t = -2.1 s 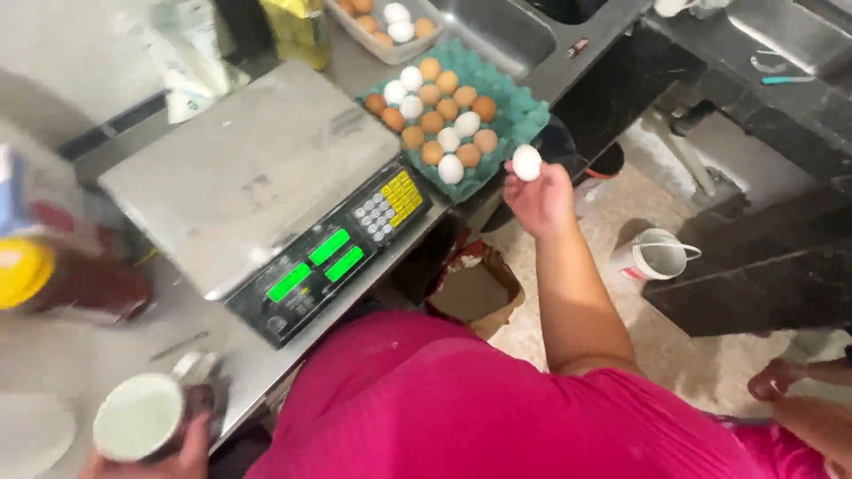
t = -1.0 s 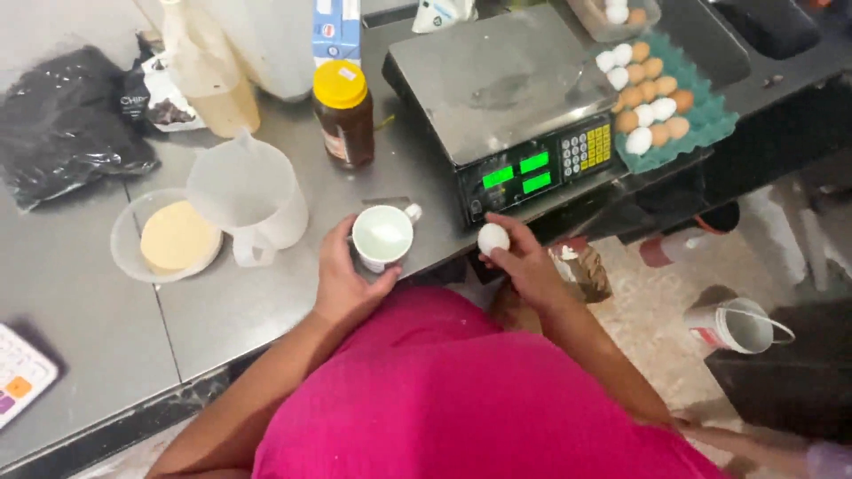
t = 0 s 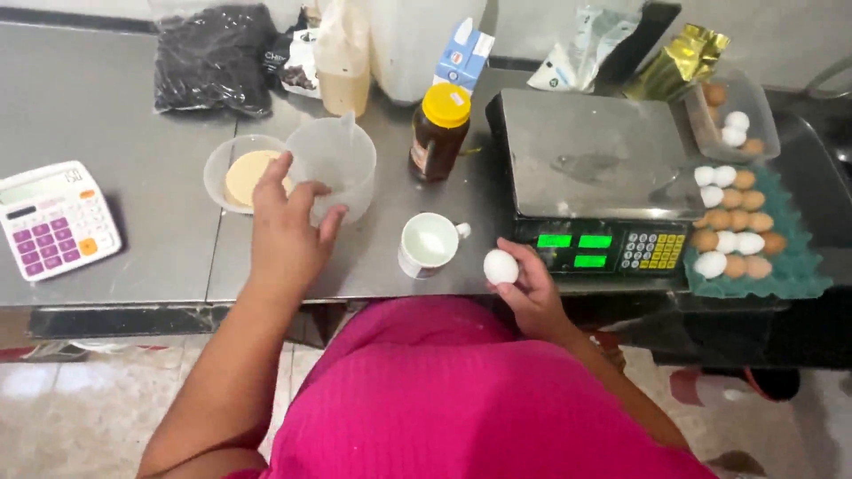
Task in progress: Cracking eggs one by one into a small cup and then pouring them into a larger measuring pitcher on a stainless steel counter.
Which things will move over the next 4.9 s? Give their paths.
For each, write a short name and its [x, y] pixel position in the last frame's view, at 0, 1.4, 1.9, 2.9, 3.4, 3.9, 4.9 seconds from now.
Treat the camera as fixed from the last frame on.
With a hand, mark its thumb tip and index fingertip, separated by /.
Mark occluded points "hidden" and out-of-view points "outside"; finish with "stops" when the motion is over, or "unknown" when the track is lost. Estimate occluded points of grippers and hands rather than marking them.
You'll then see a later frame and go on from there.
white mug with photo print: [430, 245] [430, 244] [430, 246] [441, 260] stops
translucent measuring pitcher: [332, 169] [325, 218] stops
white egg: [501, 267] [463, 246] [466, 228] [444, 228] [441, 233] [438, 235] [449, 219]
left hand: [341, 205]/[320, 189] [441, 275]/[409, 213] [442, 287]/[410, 214] [443, 241]/[444, 214] [443, 245]/[435, 224] [432, 240]/[432, 218] [447, 234]/[443, 204]
right hand: [500, 287]/[502, 246] [460, 261]/[462, 225] [472, 242]/[468, 204] [446, 241]/[445, 209] [448, 247]/[439, 220] [456, 249]/[438, 216] [442, 245]/[445, 189]

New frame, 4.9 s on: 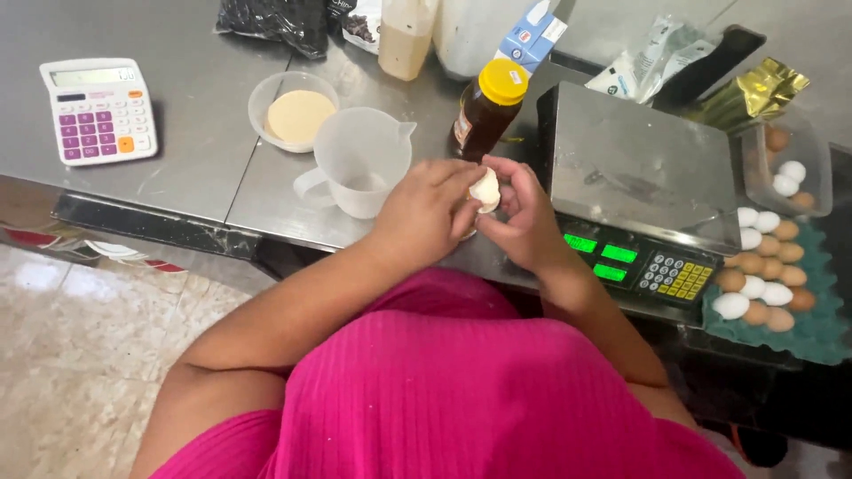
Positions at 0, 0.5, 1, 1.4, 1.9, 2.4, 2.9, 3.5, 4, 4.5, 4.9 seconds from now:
white mug with photo print: [469, 229] [454, 218] [421, 235] [315, 104] [319, 57] [411, 168] [465, 233] [464, 238] [460, 231] [463, 244] [463, 244]
white egg: [485, 190] [484, 170] [476, 173] stops
white egg: [731, 306] [731, 306] [731, 306] [731, 306] [731, 306] [731, 306] [732, 300] [512, 249] [494, 234] [506, 217] [475, 214]
left hand: [481, 203]/[483, 172] [458, 257]/[428, 174] [428, 279]/[394, 181] [310, 120]/[326, 65] [360, 111]/[380, 119] unknown
right hand: [470, 216]/[486, 161] [485, 190]/[491, 155] [470, 193]/[486, 162] [462, 190]/[501, 143] [505, 237]/[531, 210] [716, 324]/[745, 323] [721, 301]/[747, 300] [510, 264]/[519, 228] [484, 255]/[503, 217] [513, 225]/[514, 197] [476, 236]/[485, 197]

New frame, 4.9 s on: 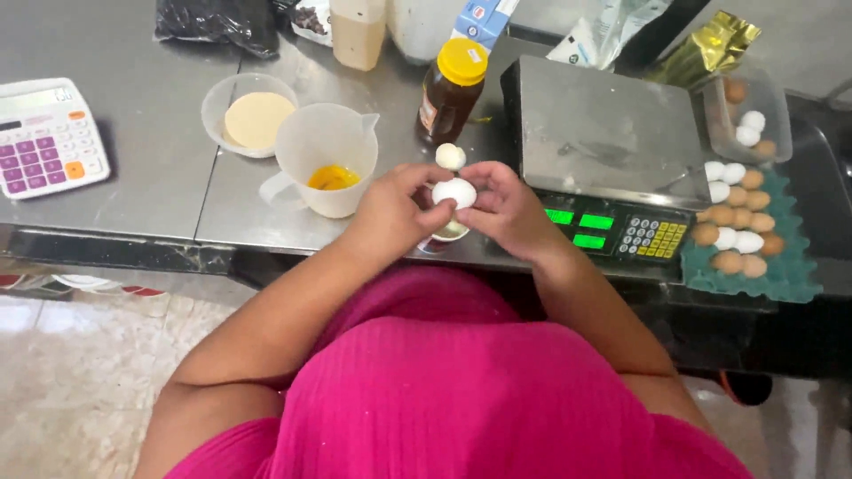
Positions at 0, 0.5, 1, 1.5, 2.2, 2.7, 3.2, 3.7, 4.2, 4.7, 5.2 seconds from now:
white mug with photo print: [445, 234] [445, 234] [445, 234] [445, 234] [445, 234] [437, 212] [434, 206] [440, 199] [433, 209] [264, 139] [237, 118]
white egg: [450, 157] [450, 157] [450, 157] [450, 157] [450, 157] [445, 144] [741, 228] [708, 250] stops
white egg: [454, 194] [451, 198] [454, 193] [476, 179] [453, 138] [447, 138] [745, 225] [709, 247] stops
left hand: [455, 206]/[452, 179] [456, 210]/[447, 185] [447, 207]/[445, 181] [430, 188]/[441, 154] [458, 255]/[431, 164] [431, 247]/[417, 180] [425, 239]/[400, 179] [439, 232]/[411, 174] [432, 246]/[412, 180] [254, 117]/[283, 143] [223, 51]/[243, 121]
right hand: [457, 216]/[462, 177] [454, 213]/[460, 183] [466, 210]/[465, 177] [477, 197]/[482, 165] [447, 157]/[459, 128] [448, 154]/[455, 134] [723, 227]/[755, 214] [713, 251]/[752, 242] [731, 250]/[748, 244] [734, 258]/[746, 258] [758, 279]/[774, 273]

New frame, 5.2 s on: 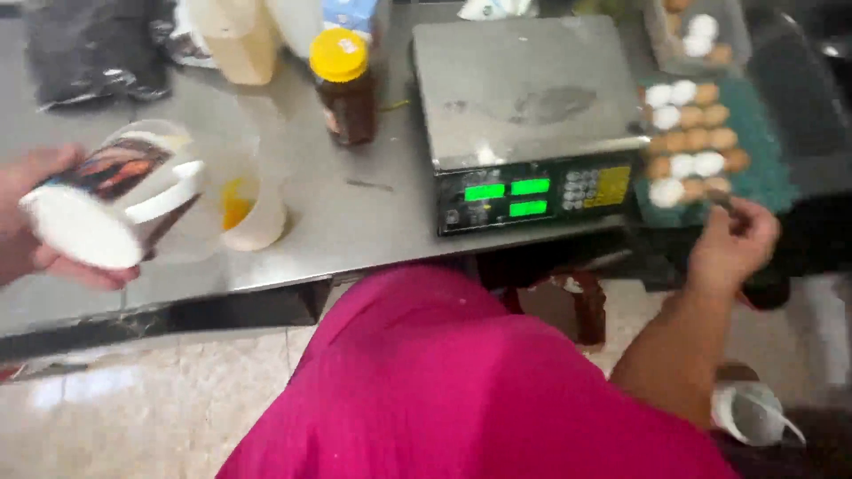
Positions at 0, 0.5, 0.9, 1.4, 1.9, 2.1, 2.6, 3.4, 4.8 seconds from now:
white mug with photo print: [113, 202] [223, 238] [339, 227] [361, 235] [356, 233] [353, 234] [341, 236] [337, 257] [337, 257]
brown egg: [691, 190] [691, 190] [685, 191] [570, 201] [397, 222] [392, 223] [388, 213] [365, 204] [396, 197]
left hand: [74, 140]/[131, 198] [237, 203]/[223, 174] [346, 256]/[305, 208] [384, 270]/[329, 214] [384, 263]/[341, 202] [383, 265]/[339, 203] [376, 262]/[341, 199] [363, 216]/[350, 198] [360, 226]/[348, 193]
right hand: [720, 211]/[735, 202] [697, 206]/[692, 171] [687, 203]/[694, 176] [562, 223]/[572, 180] [390, 245]/[385, 204] [385, 243]/[380, 199] [384, 229]/[373, 185] [374, 223]/[370, 188] [384, 220]/[386, 172]

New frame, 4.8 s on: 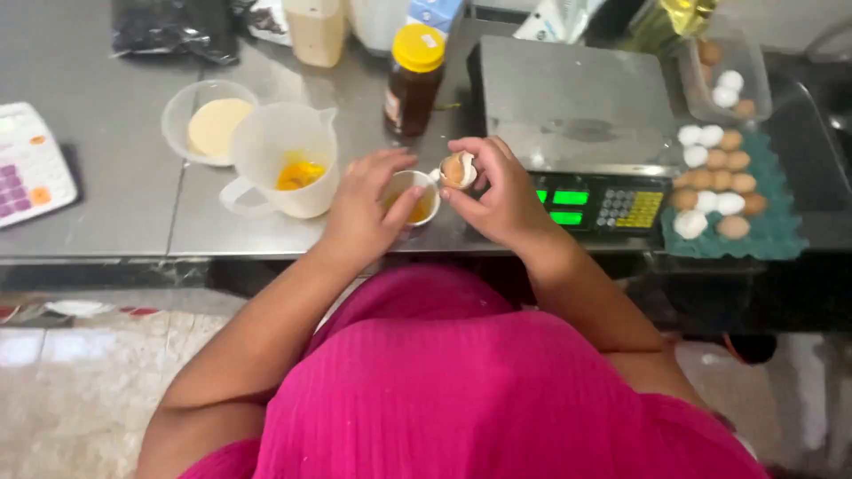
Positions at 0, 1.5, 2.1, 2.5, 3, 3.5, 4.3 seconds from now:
white mug with photo print: [411, 200] [240, 171] [250, 150] [370, 194] [413, 203] stops
brown egg: [457, 170] [709, 225] stops
light brown egg: [732, 228] [731, 221] [721, 199] [710, 177] [452, 197] [443, 192] [420, 179]
left hand: [418, 193]/[414, 159] [233, 133]/[251, 168] [255, 120]/[251, 135] [387, 225]/[324, 134] [430, 238]/[390, 181] [428, 241]/[388, 180] [422, 193]/[417, 165]
right hand: [443, 191]/[453, 145] [711, 214]/[726, 221] [758, 221]/[761, 218] [712, 195]/[717, 158] [451, 213]/[452, 175] [442, 207]/[444, 167] [428, 197]/[426, 162]

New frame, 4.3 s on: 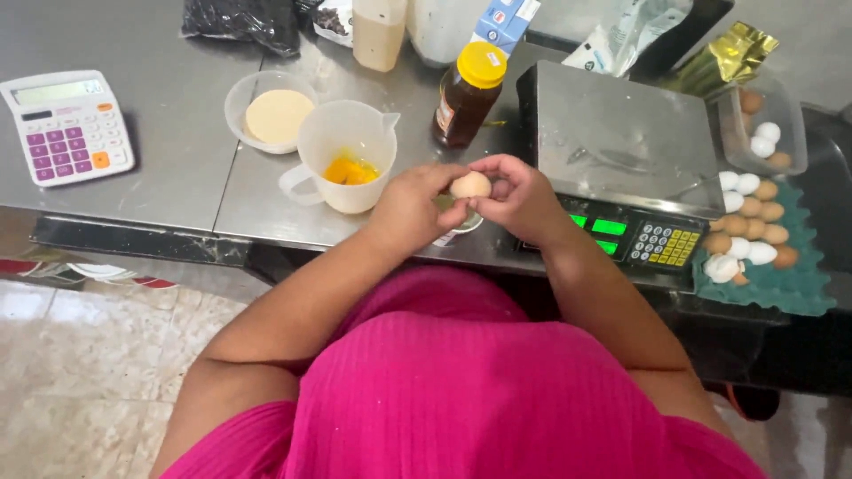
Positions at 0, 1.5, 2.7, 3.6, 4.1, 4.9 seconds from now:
white mug with photo print: [459, 221] [459, 221] [452, 164] [403, 127] [443, 197] [456, 204]
light brown egg: [470, 188] [576, 192] hidden [763, 275] stops
dark brown egg: [784, 257] [784, 257] [784, 257] [784, 257] [795, 252] outside
left hand: [472, 201]/[472, 173] [469, 226]/[456, 160] [481, 195]/[448, 148] [403, 141]/[402, 110] [459, 232]/[429, 175] [460, 238]/[437, 176]
right hand: [474, 206]/[476, 172] [556, 209]/[589, 163] [750, 258]/[773, 253] [793, 290]/[819, 291] [783, 243]/[789, 257] [839, 239]/outside

